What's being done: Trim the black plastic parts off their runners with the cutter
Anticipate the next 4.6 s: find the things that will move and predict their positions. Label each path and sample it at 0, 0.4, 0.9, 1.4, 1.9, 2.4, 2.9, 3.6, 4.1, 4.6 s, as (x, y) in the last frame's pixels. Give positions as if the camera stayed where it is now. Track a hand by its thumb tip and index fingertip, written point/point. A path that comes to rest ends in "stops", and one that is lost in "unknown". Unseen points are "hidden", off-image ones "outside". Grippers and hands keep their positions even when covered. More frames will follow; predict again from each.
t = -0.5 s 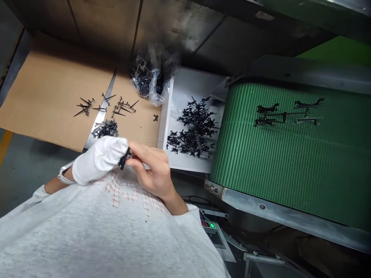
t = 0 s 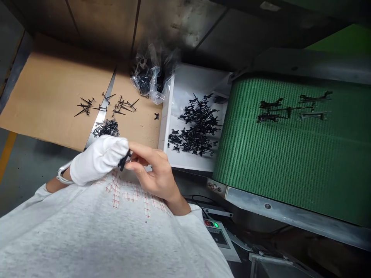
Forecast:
slim utility knife: hidden hidden (149, 155) (144, 156) (144, 156) (156, 150) (151, 138) (151, 136) (146, 143) (135, 155)
small black plastic part: (124, 160) (124, 160) (126, 160) (128, 159) (128, 155) (134, 146) (119, 129) hidden hidden hidden
small black plastic part: (157, 116) (157, 116) (157, 116) (157, 116) (157, 116) (157, 116) (157, 116) (143, 121) hidden hidden
left hand: (134, 139)/(126, 162) (136, 141)/(121, 160) (140, 138)/(121, 162) (134, 139)/(122, 160) (132, 137)/(125, 158) (143, 154)/(122, 154) (117, 131)/(113, 135) (107, 132)/(110, 127) (127, 118)/(128, 127) (128, 131)/(130, 139)
right hand: (125, 167)/(115, 146) (125, 165)/(114, 144) (130, 162)/(121, 144) (131, 159)/(122, 143) (129, 155)/(127, 144) (138, 143)/(139, 140) (142, 123)/(142, 121) (142, 120)/(145, 120) (125, 129)/(139, 134) (133, 162)/(126, 129)

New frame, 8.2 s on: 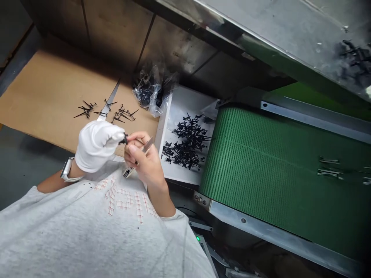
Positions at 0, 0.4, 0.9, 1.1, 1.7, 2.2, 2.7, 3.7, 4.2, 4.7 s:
slim utility knife: (139, 157) hidden hidden hidden (134, 147) (138, 149) (138, 140) (148, 93) (143, 149) (143, 149)
bunch of small black plastic parts: (102, 136) (102, 136) (107, 134) (110, 134) (112, 134) (110, 128) (138, 98) (166, 78) hidden hidden
right hand: (127, 143)/(128, 138) (112, 149)/(118, 132) (106, 145)/(110, 131) (108, 145)/(114, 130) (127, 144)/(128, 141) (131, 145)/(132, 143) (134, 141)/(137, 138) (143, 105)/(142, 95) (121, 134)/(127, 120) (106, 139)/(107, 131)

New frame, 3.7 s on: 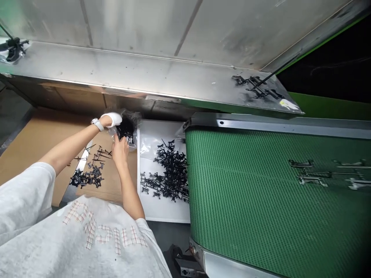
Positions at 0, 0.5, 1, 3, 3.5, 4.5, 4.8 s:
slim utility knife: (118, 134) (126, 187) stops
few small black plastic parts: hidden hidden hidden (102, 185) (103, 186) (112, 186) (110, 185)
left hand: (128, 120)/(126, 117) (89, 173)/(88, 160) (89, 179)/(89, 176) unknown
right hand: (116, 145)/(114, 136) (101, 175)/(105, 160) (90, 182)/(91, 173) (122, 138)/(125, 132) (106, 185)/(104, 178) (111, 189)/(114, 184) (108, 188)/(111, 181)

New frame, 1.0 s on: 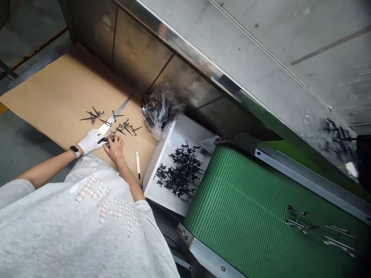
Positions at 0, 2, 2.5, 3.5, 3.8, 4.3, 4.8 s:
right hand: (104, 145)/(108, 137) (159, 120)/(163, 114) (118, 154)/(118, 147) (121, 159)/(124, 156) (119, 157)/(123, 152) (118, 153)/(123, 149) (118, 152)/(122, 149)

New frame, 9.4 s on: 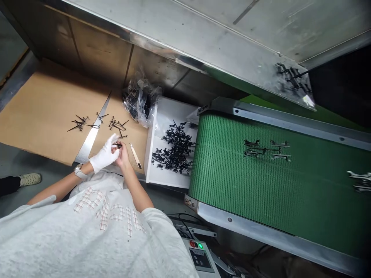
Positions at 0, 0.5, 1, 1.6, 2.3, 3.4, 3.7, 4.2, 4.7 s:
handful of small black plastic parts: (118, 146) (151, 95) hidden hidden hidden hidden hidden hidden hidden
black plastic runner with parts: hidden hidden (163, 156) (178, 160) (140, 165) (126, 168) (126, 168) (126, 168) (123, 160)
black plastic runner with parts: hidden hidden hidden hidden hidden (114, 144) (117, 142) (118, 138) (104, 142)
black plastic runner with parts: hidden hidden hidden hidden hidden (180, 133) (158, 138) (112, 149) (110, 155)
left hand: (118, 149)/(117, 135) (101, 139)/(97, 129) (94, 133)/(89, 124) (101, 138)/(102, 133) (141, 167)/(136, 165) (114, 145)/(105, 148) (115, 144)/(105, 148) (112, 148)/(106, 148) (111, 146)/(110, 147)

